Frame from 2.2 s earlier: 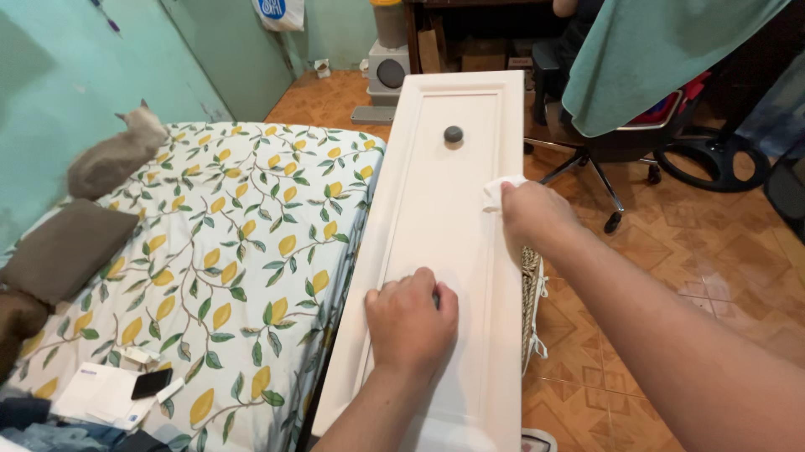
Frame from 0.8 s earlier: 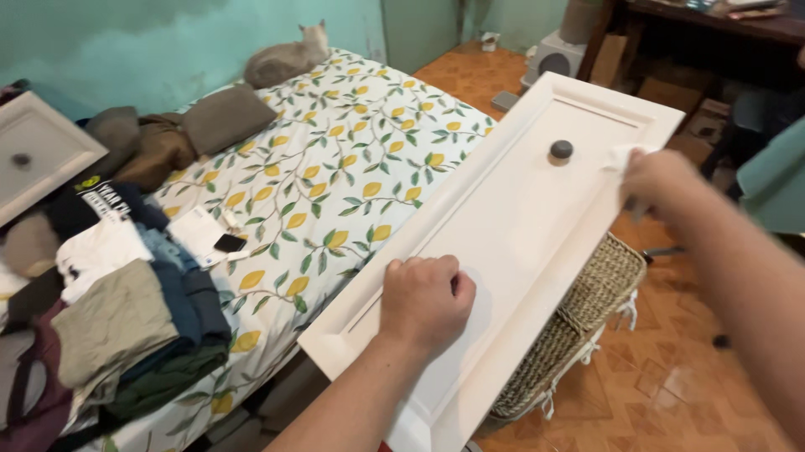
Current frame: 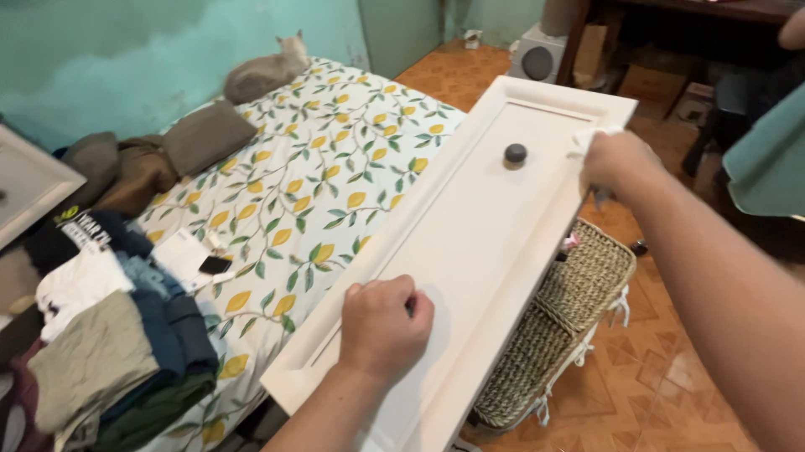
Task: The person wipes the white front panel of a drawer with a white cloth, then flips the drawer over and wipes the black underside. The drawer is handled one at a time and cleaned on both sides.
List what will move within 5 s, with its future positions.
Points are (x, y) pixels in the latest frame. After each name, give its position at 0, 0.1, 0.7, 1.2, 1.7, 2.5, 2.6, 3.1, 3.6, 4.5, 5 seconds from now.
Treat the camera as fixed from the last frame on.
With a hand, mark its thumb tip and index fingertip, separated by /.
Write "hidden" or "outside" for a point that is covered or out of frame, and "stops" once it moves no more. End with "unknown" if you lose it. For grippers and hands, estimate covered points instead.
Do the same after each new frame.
black drawer with white front and two knobs: (465, 236) (468, 237) (475, 241) (477, 236) (464, 245) (458, 255) (454, 257) (446, 250) (478, 259) (405, 191) (372, 213)
white cloth: (586, 143) (600, 128) (624, 129) (552, 230) (509, 283) (435, 424) (435, 434) outside outside (647, 329) (602, 248)
left hand: (421, 295)/(411, 312) (422, 296)/(411, 314) (426, 300)/(414, 316) (431, 295)/(420, 310) (424, 303)/(411, 318) (444, 333)/(426, 307) (436, 338)/(424, 309) (419, 305)/(417, 278) (450, 256)/(475, 256) (392, 243)/(422, 240) (386, 260)/(409, 257)
right hand: (595, 185)/(599, 182) (605, 170)/(609, 166) (621, 159)/(621, 155) (556, 228)/(566, 259) (517, 284)/(528, 313) (440, 432)/outside (433, 448)/outside outside outside (664, 335)/(620, 338) (619, 243)/(592, 261)

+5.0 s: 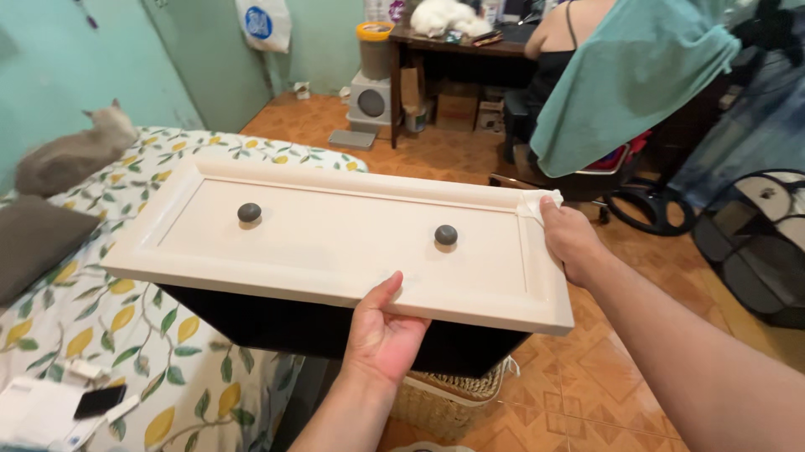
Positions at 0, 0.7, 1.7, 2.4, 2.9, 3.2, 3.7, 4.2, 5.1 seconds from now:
black drawer with white front and two knobs: (346, 245) (344, 258) (352, 243) (362, 255) (359, 251) (357, 248) stops
white cloth: (535, 205) (523, 203) (551, 307) (527, 227) (518, 203) (524, 214) (531, 242) (543, 274) (545, 262)
left hand: (396, 275)/(404, 267) (429, 262)/(409, 270) (474, 230)/(463, 236) (475, 231)/(464, 238) (466, 228)/(456, 236) (465, 226)/(455, 235) (468, 225)/(456, 233) stops
right hand: (546, 196)/(529, 218) (528, 197)/(517, 217) (559, 306)/(569, 322) (528, 229)/(547, 246) (514, 199)/(528, 223) (526, 212)/(538, 236) (531, 241)/(550, 271) (542, 267)/(561, 307) (541, 263)/(572, 278)

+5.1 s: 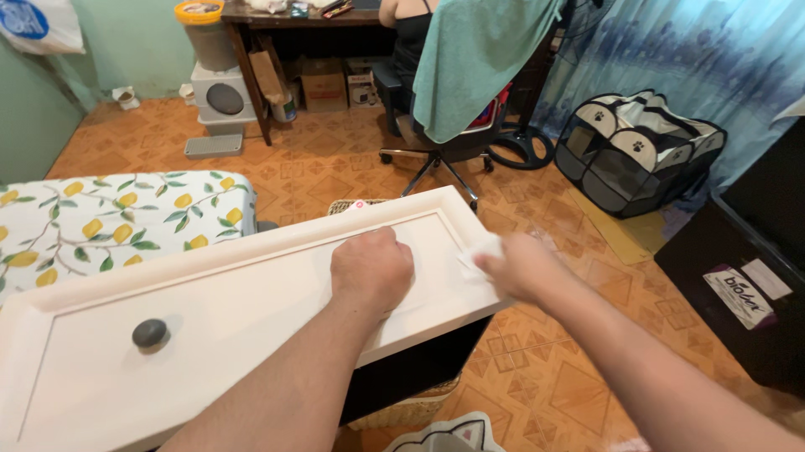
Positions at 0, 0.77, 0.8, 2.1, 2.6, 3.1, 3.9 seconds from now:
black drawer with white front and two knobs: (270, 314) (274, 319) (272, 322) (283, 309) (289, 317) (283, 312) (269, 308)
white cloth: (478, 256) (495, 271) (489, 265) (457, 239) (436, 200) (483, 254) (515, 266)
right hand: (476, 260)/(505, 263) (500, 277)/(498, 258) (495, 271)/(495, 252) (454, 234)/(470, 245) (439, 195)/(443, 200) (483, 253)/(489, 260) (504, 322)/(496, 271)

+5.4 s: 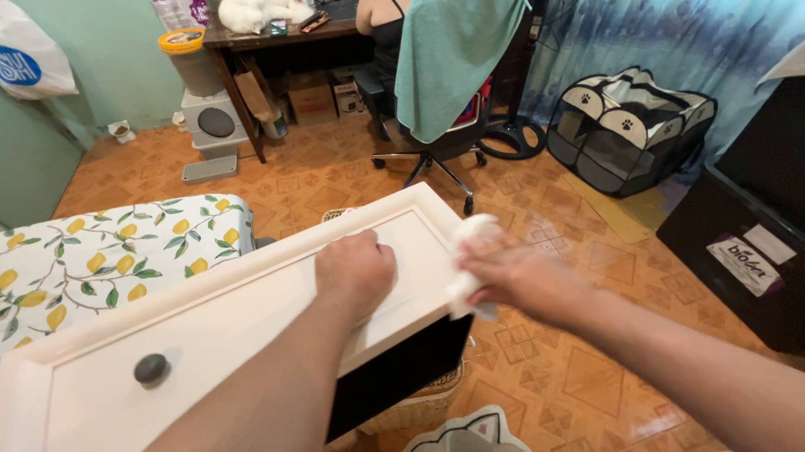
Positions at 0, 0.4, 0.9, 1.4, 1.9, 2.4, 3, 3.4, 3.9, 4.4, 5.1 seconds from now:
black drawer with white front and two knobs: (258, 326) (262, 328) (266, 323) (266, 318) (262, 329) (245, 338) (278, 318) (335, 277) (384, 270) (387, 264) (391, 264)
white cloth: (469, 251) (469, 246) (468, 238) (466, 237) (449, 251) (357, 332) (370, 296) (434, 241) (450, 274) (460, 267) (417, 317)
left hand: (381, 246)/(373, 255) (381, 246)/(372, 255) (381, 244)/(372, 254) (381, 244)/(372, 254) (379, 247)/(371, 255) (367, 260)/(344, 267) (93, 360)/(38, 388) (154, 296)/(129, 323) (206, 280)/(173, 295) (208, 281)/(176, 297) (215, 278)/(181, 299)
right hand: (477, 299)/(458, 261) (484, 303)/(455, 252) (487, 294)/(451, 251) (498, 294)/(448, 257) (462, 308)/(430, 267) (378, 360)/(353, 312) (398, 312)/(356, 293) (455, 275)/(412, 245) (453, 302)/(423, 259) (475, 296)/(433, 253) (412, 314)/(389, 278)

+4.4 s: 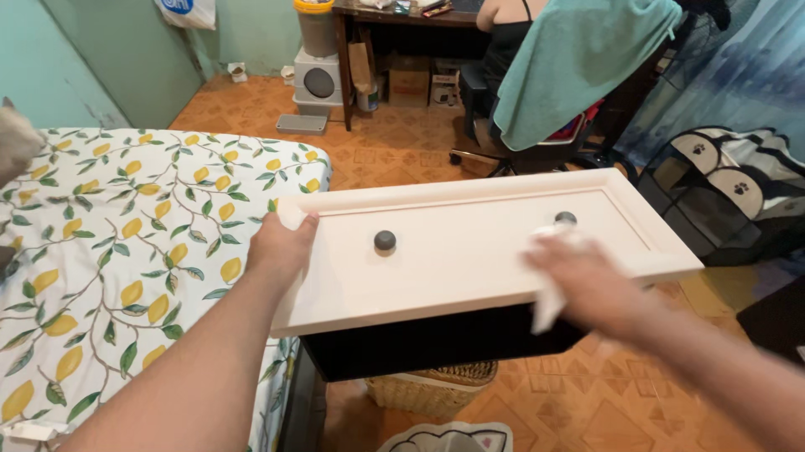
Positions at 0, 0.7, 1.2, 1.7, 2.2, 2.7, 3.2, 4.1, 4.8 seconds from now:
black drawer with white front and two knobs: (472, 251) (473, 253) (472, 256) (473, 255) (475, 248) (493, 250) (482, 245) (477, 256) (472, 247)
white cloth: (547, 274) (498, 307) (499, 328) (572, 307) (489, 311) (332, 343) (305, 355) (544, 313) (601, 265)
left hand: (314, 217)/(281, 224) (318, 217)/(283, 227) (319, 218)/(285, 227) (319, 220)/(286, 230) (317, 222)/(302, 235) (328, 222)/(311, 246) (327, 221)/(317, 244) (326, 223)/(291, 208) (402, 243)/(383, 246)
right hand: (555, 306)/(522, 253) (494, 302)/(479, 262) (503, 303)/(483, 255) (560, 306)/(560, 243) (479, 322)/(457, 260) (336, 333)/(328, 270) (299, 347)/(327, 263) (536, 298)/(555, 260) (622, 251)/(624, 246)

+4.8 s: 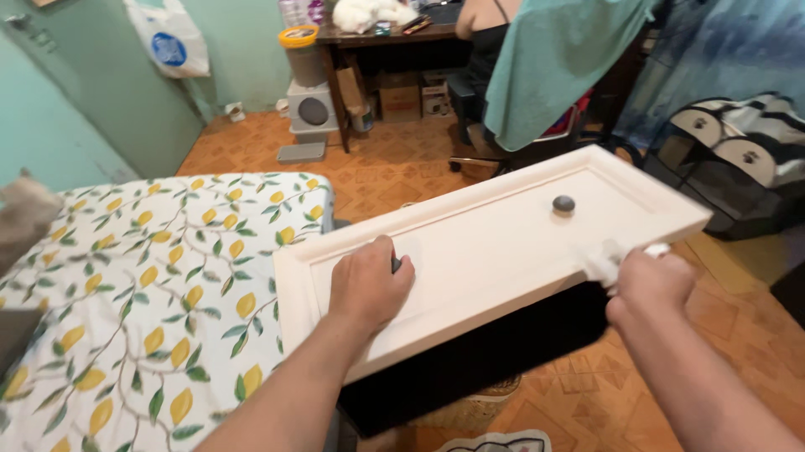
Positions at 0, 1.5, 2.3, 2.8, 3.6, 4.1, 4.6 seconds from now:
black drawer with white front and two knobs: (478, 257) (457, 223) (474, 220) (484, 223) (421, 237) (421, 236) (435, 229)
white cloth: (613, 264) (601, 379) (615, 381) (537, 393) (564, 396) (553, 389) (559, 373)
left hand: (407, 260)/(389, 264) (474, 260)/(447, 278) (515, 271)/(487, 281) (527, 278)/(496, 282) (455, 279)/(438, 289) (454, 277)/(436, 293) (470, 278)/(447, 294)
right hand: (632, 248)/(634, 242) (598, 375)/(592, 343) (624, 375)/(616, 378) (569, 379)/(577, 399) (594, 360)/(569, 383) (570, 336)/(568, 362) (555, 303)/(560, 335)

